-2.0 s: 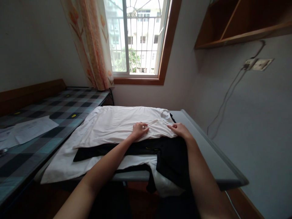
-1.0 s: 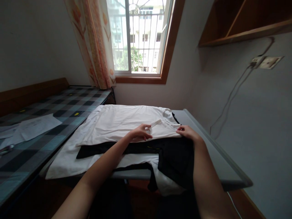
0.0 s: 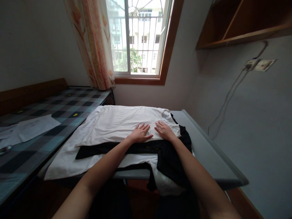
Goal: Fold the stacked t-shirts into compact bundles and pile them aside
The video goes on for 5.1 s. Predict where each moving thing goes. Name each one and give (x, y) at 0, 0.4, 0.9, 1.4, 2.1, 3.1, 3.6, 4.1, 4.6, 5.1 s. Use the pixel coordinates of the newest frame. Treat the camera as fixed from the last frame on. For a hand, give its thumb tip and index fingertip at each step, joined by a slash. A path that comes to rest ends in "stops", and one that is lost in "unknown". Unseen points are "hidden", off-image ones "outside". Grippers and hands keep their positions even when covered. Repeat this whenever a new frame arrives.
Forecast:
left hand: (152, 136)/(151, 127) (125, 129)/(126, 124) (104, 126)/(103, 122) (102, 125)/(103, 122) (99, 121)/(101, 125) (96, 121)/(96, 120) (97, 121)/(97, 120) (92, 124)/(93, 118) (95, 121)/(91, 115) (93, 126)/(95, 119)
right hand: (154, 128)/(154, 123) (154, 129)/(155, 124) (157, 126)/(155, 124) (165, 121)/(162, 128) (171, 121)/(169, 122) (173, 123)/(171, 119) (175, 122)/(172, 120) (174, 122)/(171, 121) (173, 122)/(171, 121) (175, 124)/(172, 119)

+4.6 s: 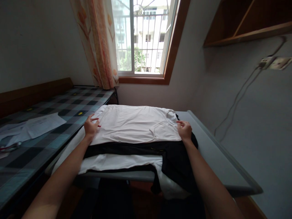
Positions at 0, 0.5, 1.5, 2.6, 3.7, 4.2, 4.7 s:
left hand: (99, 120)/(96, 114) (97, 125)/(99, 118) (112, 128)/(113, 122) (100, 140)/(101, 138) (87, 132)/(87, 132) (85, 131)/(85, 130) (84, 125)/(84, 129)
right hand: (179, 123)/(176, 122) (181, 126)/(178, 120) (167, 132)/(166, 128) (171, 132)/(170, 133) (184, 140)/(180, 140) (184, 135)/(182, 136) (186, 131)/(183, 132)

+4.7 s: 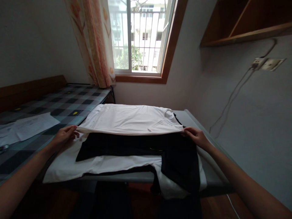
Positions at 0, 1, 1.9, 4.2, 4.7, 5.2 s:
white t-shirt: (132, 120) (133, 123) (131, 124) (128, 127) stops
left hand: (79, 126)/(79, 130) (83, 138)/(84, 136) (64, 133)/(64, 132) (77, 127)/(75, 129) (84, 126)/(80, 123) (118, 139)/(120, 131)
right hand: (185, 131)/(182, 131) (182, 137)/(180, 138) (192, 141)/(189, 142) (174, 132)/(175, 134) (176, 131)/(176, 131) (157, 141)/(155, 132)

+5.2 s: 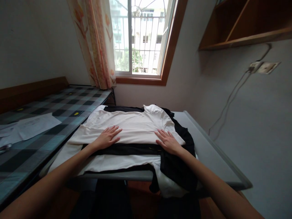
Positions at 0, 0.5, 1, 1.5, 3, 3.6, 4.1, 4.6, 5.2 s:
left hand: (119, 138)/(121, 131) (99, 133)/(97, 127) (95, 119)/(95, 116) (102, 112)/(102, 109) (117, 117)/(116, 115) stops
right hand: (156, 140)/(154, 132) (167, 140)/(166, 132) (167, 140)/(166, 132) (168, 140)/(166, 133) (168, 140)/(166, 133) (168, 141)/(167, 133) (159, 114)/(158, 113) (151, 104)/(152, 103) (151, 104)/(152, 103)

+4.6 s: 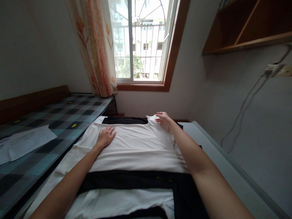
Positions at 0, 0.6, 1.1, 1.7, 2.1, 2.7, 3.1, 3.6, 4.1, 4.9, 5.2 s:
white t-shirt: (135, 147) (135, 147) (135, 146) (133, 146) (137, 147) (126, 143) (125, 144) (132, 146) (131, 146) (130, 152) (129, 152)
left hand: (115, 132)/(114, 128) (115, 132)/(114, 128) (115, 132)/(115, 128) (138, 127)/(138, 125) unknown
right hand: (155, 115)/(156, 114) (155, 115)/(156, 113) (160, 135)/(158, 134) (166, 130)/(166, 127) (169, 131)/(168, 128) (160, 136)/(158, 131) (159, 137)/(158, 131) (159, 137)/(158, 132) (167, 127)/(165, 126) (181, 143)/(179, 143) (182, 153)/(180, 153)

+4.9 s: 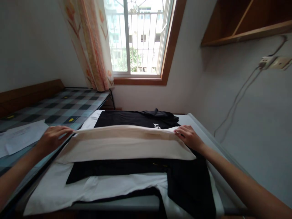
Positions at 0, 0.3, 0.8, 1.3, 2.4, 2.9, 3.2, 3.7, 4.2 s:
left hand: (70, 134)/(74, 134) (67, 150)/(72, 150) (77, 137)/(77, 136) (87, 128)/(83, 129) (95, 145)/(96, 141) (89, 147)/(90, 149) (91, 150)/(93, 147) (83, 148)/(87, 146) (84, 139)/(84, 139)
right hand: (176, 133)/(174, 133) (177, 141)/(175, 142) (176, 142)/(175, 143) (176, 143)/(174, 143) (181, 142)/(178, 141) (176, 141)/(175, 142) (171, 143)/(169, 142) (153, 144)/(153, 144) (177, 142)/(174, 143)

